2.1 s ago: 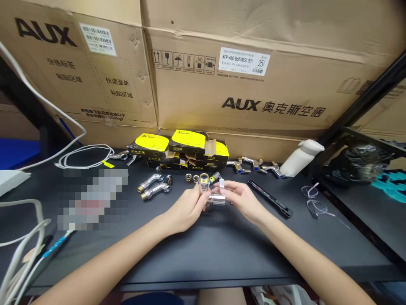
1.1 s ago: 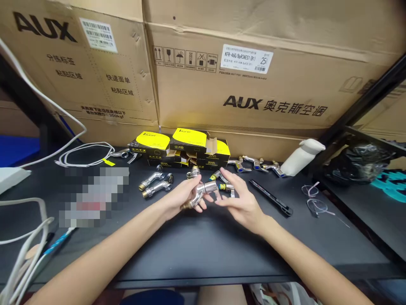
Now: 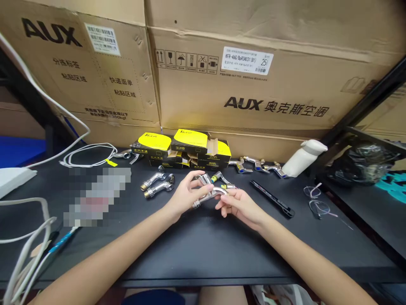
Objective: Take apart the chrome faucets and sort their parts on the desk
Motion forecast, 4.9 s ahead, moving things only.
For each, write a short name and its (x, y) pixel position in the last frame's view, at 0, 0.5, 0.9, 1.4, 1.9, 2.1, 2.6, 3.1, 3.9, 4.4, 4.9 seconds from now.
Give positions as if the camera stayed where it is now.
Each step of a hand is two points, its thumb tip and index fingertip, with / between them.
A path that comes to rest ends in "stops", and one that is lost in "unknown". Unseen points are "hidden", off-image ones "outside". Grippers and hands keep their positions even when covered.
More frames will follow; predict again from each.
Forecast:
chrome faucet body: (206, 191) (206, 199) (208, 197) (183, 168) (168, 161) (170, 161) (207, 192) (210, 181) (200, 183) (187, 172) (173, 197)
chrome faucet handle with cartridge: hidden hidden hidden hidden hidden hidden hidden hidden hidden (209, 195) (217, 184)
small metal nozzle ring: hidden hidden hidden (224, 186) (204, 172) stops
left hand: (213, 187)/(207, 175) (215, 193)/(206, 187) (215, 193)/(206, 186) (185, 159)/(180, 161) (168, 151)/(162, 155) (170, 152)/(169, 156) (208, 196)/(215, 184) (213, 192)/(210, 176) (206, 178)/(207, 180) (191, 175)/(193, 174) (172, 198)/(170, 197)
right hand: (221, 198)/(216, 199) (225, 198)/(222, 195) (228, 193)/(223, 187) (224, 191)/(223, 186) (206, 175)/(201, 170) (207, 177)/(201, 170) (206, 203)/(208, 190) (221, 184)/(216, 187) (218, 190)/(210, 183) (218, 205)/(208, 204) (223, 193)/(218, 186)

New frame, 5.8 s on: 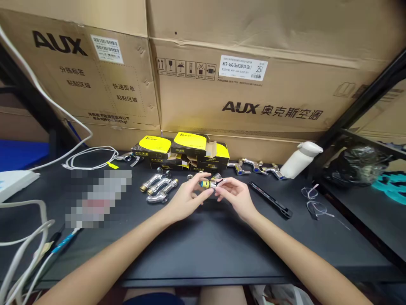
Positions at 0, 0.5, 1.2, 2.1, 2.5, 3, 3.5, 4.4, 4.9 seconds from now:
black utility knife: (270, 200) (269, 200) (248, 182) (227, 202) (231, 209) (247, 193) (254, 185) (263, 194) (263, 194)
chrome faucet handle with cartridge: (211, 183) (204, 181) (203, 178) (204, 182) (203, 180) (196, 175) (197, 173) (204, 178) (214, 183)
left hand: (212, 190)/(213, 177) (201, 179)/(202, 186) (202, 177)/(204, 183) (205, 182)/(207, 185) (203, 180)/(203, 186) (197, 174)/(194, 178) (196, 174)/(199, 175) (204, 183)/(204, 178) (206, 191)/(207, 181)
right hand: (217, 191)/(217, 187) (263, 189)/(268, 189) (240, 179)/(240, 168) (219, 201)/(214, 184) (219, 197)/(211, 185) (236, 180)/(233, 171) (243, 177)/(239, 175) (207, 195)/(205, 197) (216, 186)/(216, 181)

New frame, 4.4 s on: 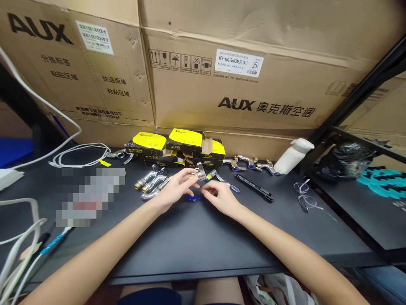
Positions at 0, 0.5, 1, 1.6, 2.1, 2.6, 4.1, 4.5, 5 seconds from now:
chrome faucet body: (234, 164) (234, 164) (234, 164) (234, 164) (235, 162) (216, 179) (190, 173) stops
black utility knife: (254, 188) (254, 188) (254, 188) (254, 188) (254, 188) (254, 188) (234, 196) (226, 206) (228, 208)
chrome faucet handle with cartridge: (200, 174) (209, 179) (220, 174) (220, 179) stops
left hand: (200, 179)/(200, 174) (202, 187)/(203, 177) (199, 183)/(200, 180) (199, 183)/(200, 182) (199, 183)/(200, 183) (208, 192)/(209, 173) (201, 186)/(204, 184) (202, 191)/(203, 188) (204, 194)/(202, 187)
right hand: (202, 191)/(201, 193) (212, 182)/(212, 177) (223, 177)/(223, 169) (232, 166)/(230, 166) (238, 163)/(235, 161) (220, 170)/(220, 169) (231, 186)/(225, 178) (226, 210)/(218, 193) (226, 209)/(217, 194)

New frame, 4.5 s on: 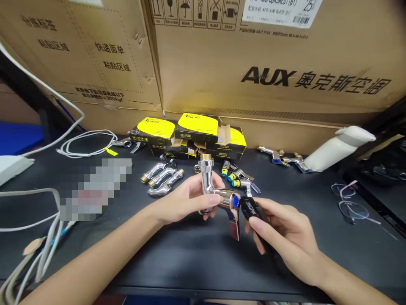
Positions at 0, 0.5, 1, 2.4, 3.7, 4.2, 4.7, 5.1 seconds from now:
chrome faucet body: (211, 186) (208, 186) (206, 185) (206, 184) (187, 169) stops
black utility knife: (263, 230) (264, 231) (265, 231) (275, 241) (268, 181) (277, 196) stops
left hand: (222, 200)/(222, 192) (224, 202)/(220, 191) (224, 203)/(221, 190) (222, 196)/(219, 185) (194, 158)/(193, 170) stops
right hand: (253, 225)/(242, 199) (254, 223)/(241, 201) (255, 223)/(243, 203) (254, 214)/(240, 210) (255, 175)/(251, 170) (232, 193)/(227, 191) (222, 195)/(221, 197) (220, 206)/(218, 203)

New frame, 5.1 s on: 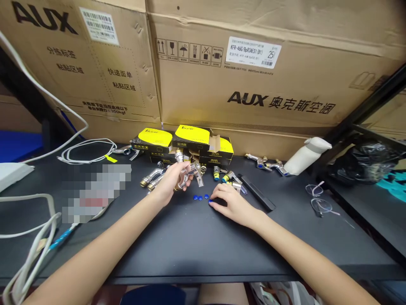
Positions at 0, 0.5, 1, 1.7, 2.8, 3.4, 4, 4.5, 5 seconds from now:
chrome faucet body: (185, 171) (203, 175) (204, 180) (207, 189) (197, 175) (178, 158) (188, 154) (209, 181) (211, 193)
small metal nozzle ring: hidden hidden hidden hidden (220, 170) (205, 175) (205, 174) hidden hidden
left hand: (191, 163)/(190, 173) (210, 182)/(208, 175) (209, 179)/(204, 179) (214, 184)/(212, 182) (199, 167)/(200, 168) (183, 157)/(180, 153) (191, 163)/(187, 154) (201, 185)/(211, 180) (207, 192)/(218, 187)
right hand: (211, 205)/(210, 202) (225, 177)/(218, 189) (217, 194)/(214, 191) (223, 191)/(224, 185) (221, 176)/(217, 174) (206, 178)/(206, 181) (205, 177)/(204, 178) (224, 178)/(218, 178) (222, 186)/(217, 187)

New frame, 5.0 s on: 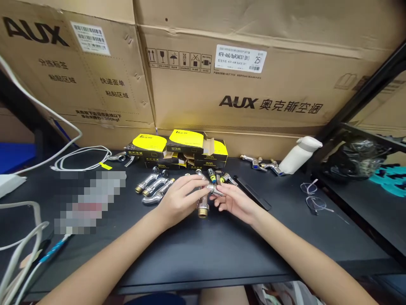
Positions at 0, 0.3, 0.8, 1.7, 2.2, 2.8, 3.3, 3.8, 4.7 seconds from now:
chrome faucet body: (205, 197) (202, 189) (196, 188) (190, 184) (175, 188) (173, 197) (169, 186) (161, 191) (147, 199)
chrome faucet handle with cartridge: hidden hidden hidden (213, 189) (224, 179) (221, 181) (232, 172) (222, 193) (220, 190)
chrome faucet body: (147, 182) (147, 182) (147, 182) (147, 182) hidden hidden (133, 180) stops
left hand: (201, 195)/(212, 190) (205, 196)/(205, 192) (200, 177)/(198, 198) (195, 174)/(191, 192) (181, 187)/(172, 195) (175, 196)/(168, 198) (165, 189)/(164, 192) (187, 185)/(179, 189) (190, 187)/(186, 190)
right hand: (216, 188)/(212, 190) (212, 196)/(208, 190) (222, 197)/(207, 197) (216, 197)/(210, 196) (225, 183)/(227, 174) (222, 187)/(223, 176) (232, 174)/(236, 164) (221, 195)/(221, 188) (252, 167)/(256, 163)

